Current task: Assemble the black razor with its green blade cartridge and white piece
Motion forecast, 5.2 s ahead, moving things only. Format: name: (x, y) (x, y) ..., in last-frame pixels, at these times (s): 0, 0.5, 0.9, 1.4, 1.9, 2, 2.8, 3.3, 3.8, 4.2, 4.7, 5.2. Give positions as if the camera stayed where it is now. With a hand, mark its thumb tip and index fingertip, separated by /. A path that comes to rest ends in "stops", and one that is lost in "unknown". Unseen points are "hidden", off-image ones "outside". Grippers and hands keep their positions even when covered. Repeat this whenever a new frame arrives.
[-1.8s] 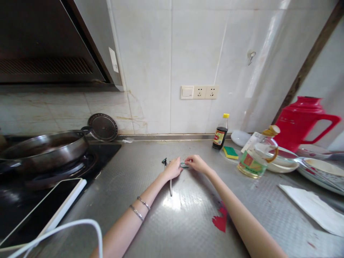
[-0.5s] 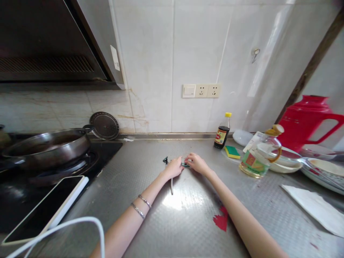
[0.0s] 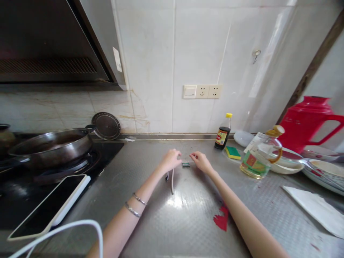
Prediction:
black and silver razor: (167, 176) (167, 167) (166, 167) (179, 169) (201, 167) (209, 165) (209, 164) (214, 172) stops
white toothbrush: (173, 180) (173, 180) (173, 180) (173, 180) (173, 180) (173, 180) (178, 184) (203, 183) (227, 179) (226, 178) (227, 179) (239, 194)
clear case of green blade cartridges: (186, 164) (186, 164) (186, 164) (186, 164) (186, 164) (186, 164) (186, 164) (186, 164) (186, 164) (185, 164) (185, 163) (207, 172)
left hand: (181, 160)/(181, 157) (169, 172)/(165, 175) (168, 176)/(165, 177) (181, 180)/(177, 184) (180, 180)/(176, 183) (174, 178)/(169, 181) (175, 180)/(173, 181) (197, 185)/(193, 184) (185, 172)/(182, 161) (184, 170)/(184, 156) (183, 168)/(184, 157) (206, 180)/(206, 163)
right hand: (191, 155)/(190, 158) (187, 155)/(187, 161) (189, 160)/(191, 166) (184, 174)/(183, 177) (201, 169)/(202, 176) (209, 167)/(210, 174) (208, 168)/(208, 170) (192, 171)/(196, 181) (218, 169)/(224, 178) (217, 170)/(222, 174) (217, 166)/(223, 172) (209, 183)/(201, 165)

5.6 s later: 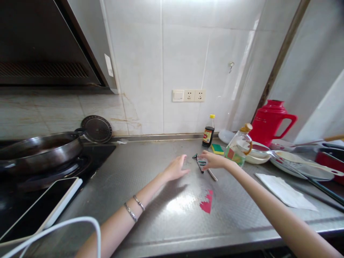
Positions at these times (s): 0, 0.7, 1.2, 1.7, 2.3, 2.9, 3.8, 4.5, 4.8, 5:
white toothbrush: (211, 173) (211, 173) (211, 173) (205, 169) (204, 168) (203, 166) (202, 163) stops
clear case of green blade cartridges: (203, 162) (213, 163) hidden hidden hidden hidden (211, 164) stops
left hand: (190, 172)/(188, 157) (179, 170)/(179, 161) (174, 170)/(175, 163) (171, 172)/(173, 165) (166, 172)/(168, 166) (155, 168)/(155, 163) stops
right hand: (203, 170)/(198, 160) (215, 169)/(208, 158) (207, 168)/(213, 172) (208, 169)/(210, 172) (206, 168)/(209, 170) (193, 161)/(195, 163) (181, 168)/(179, 164) (181, 168)/(179, 163) (181, 168)/(179, 163) (186, 161)/(184, 157)

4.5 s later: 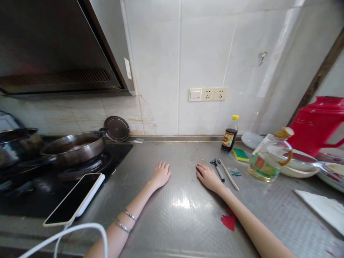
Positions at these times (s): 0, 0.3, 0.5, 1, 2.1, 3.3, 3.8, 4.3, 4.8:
black and silver razor: (219, 171) (219, 171) (219, 171) (219, 171) (215, 163) (184, 162) (181, 165) (172, 166) (171, 167)
left hand: (169, 171)/(169, 166) (169, 171)/(169, 166) (169, 171)/(169, 166) (170, 171)/(169, 165) (169, 171)/(169, 166) (192, 177)/(186, 181) (183, 177)/(182, 181) (173, 176)/(171, 180) (173, 175)/(171, 180)
right hand: (198, 173)/(196, 167) (198, 173)/(195, 167) (204, 166)/(202, 161) (220, 166)/(223, 169) (216, 166)/(216, 166) (185, 165)/(185, 163) (185, 163)/(186, 166) (201, 164)/(199, 169) (202, 165)/(200, 169)

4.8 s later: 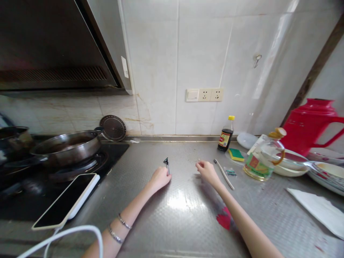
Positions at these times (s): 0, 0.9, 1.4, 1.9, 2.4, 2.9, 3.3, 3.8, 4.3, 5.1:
black and silver razor: (168, 167) (170, 167) (170, 169) (169, 173) (173, 174) stops
white toothbrush: (224, 174) (224, 174) (217, 171) (178, 175) (177, 177) (183, 182) stops
clear case of green blade cartridges: (231, 172) (231, 172) (231, 172) (231, 172) (231, 172) (231, 169) (231, 170) (202, 169) (192, 171) (187, 167)
left hand: (170, 175)/(167, 180) (171, 175)/(169, 176) (175, 173)/(170, 176) (170, 169)/(168, 175) (170, 169)/(168, 174) (170, 162)/(169, 167) (173, 161)/(172, 165) (189, 178)/(187, 164) (191, 180)/(189, 166) (187, 173)/(185, 167)
right hand: (198, 164)/(196, 169) (227, 177)/(229, 177) (218, 175)/(221, 181) (180, 178)/(182, 181) (180, 174)/(184, 179) (234, 173)/(226, 165) (237, 176)/(228, 164) (209, 175)/(200, 159) (200, 178)/(191, 163) (199, 176)/(193, 173)

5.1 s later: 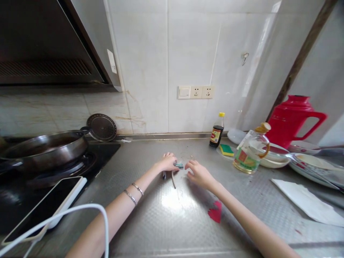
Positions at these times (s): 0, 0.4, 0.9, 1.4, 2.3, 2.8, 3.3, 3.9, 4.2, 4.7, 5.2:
black and silver razor: (164, 175) (164, 175) (164, 175) (164, 175) (164, 175) (164, 175) (164, 175) (164, 175) (164, 175) (160, 165) (160, 154)
white toothbrush: (173, 178) (173, 178) (170, 170) (169, 169) (171, 173) stops
left hand: (180, 171)/(177, 165) (179, 169)/(178, 160) (162, 161)/(162, 164) (159, 162)/(159, 165) (151, 163)/(149, 159) (151, 163)/(150, 160) (151, 163)/(150, 159) (151, 163)/(150, 160) (154, 161)/(154, 161) (165, 173)/(161, 176) (165, 164)/(163, 168)
right hand: (191, 173)/(185, 170) (177, 177)/(179, 180) (173, 176)/(176, 179) (172, 175)/(175, 178) (207, 163)/(209, 168) (207, 163)/(208, 168) (207, 163)/(208, 167) (207, 163)/(208, 167) (207, 163)/(208, 168) (207, 163)/(208, 168) (202, 158)/(202, 163)

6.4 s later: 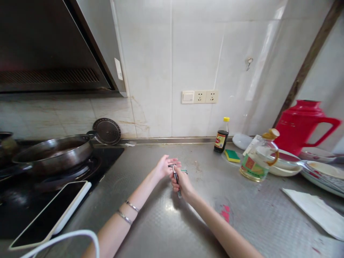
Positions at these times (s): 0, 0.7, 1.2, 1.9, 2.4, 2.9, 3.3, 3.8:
black and silver razor: (176, 178) (179, 178) (183, 172) (180, 166) (169, 160) (168, 160) (169, 161) (170, 165)
white toothbrush: (176, 180) (176, 180) (176, 180) (176, 180) (176, 180) (175, 169) (179, 164) (189, 153)
black razor head cartridge: (172, 166) (174, 170) (164, 175) (164, 175) (164, 175) (164, 175) hidden hidden
left hand: (170, 156)/(177, 160) (171, 159)/(180, 160) (160, 156)/(165, 158) (182, 171)/(181, 164) (174, 164)/(173, 164) (173, 163)/(171, 163) (173, 164)/(172, 164) (174, 171)/(173, 166)
right hand: (174, 165)/(171, 176) (176, 164)/(175, 175) (184, 160)/(179, 168) (181, 161)/(180, 160) (182, 165)/(180, 159) (176, 179)/(175, 174) (186, 171)/(182, 161) (201, 163)/(190, 153)

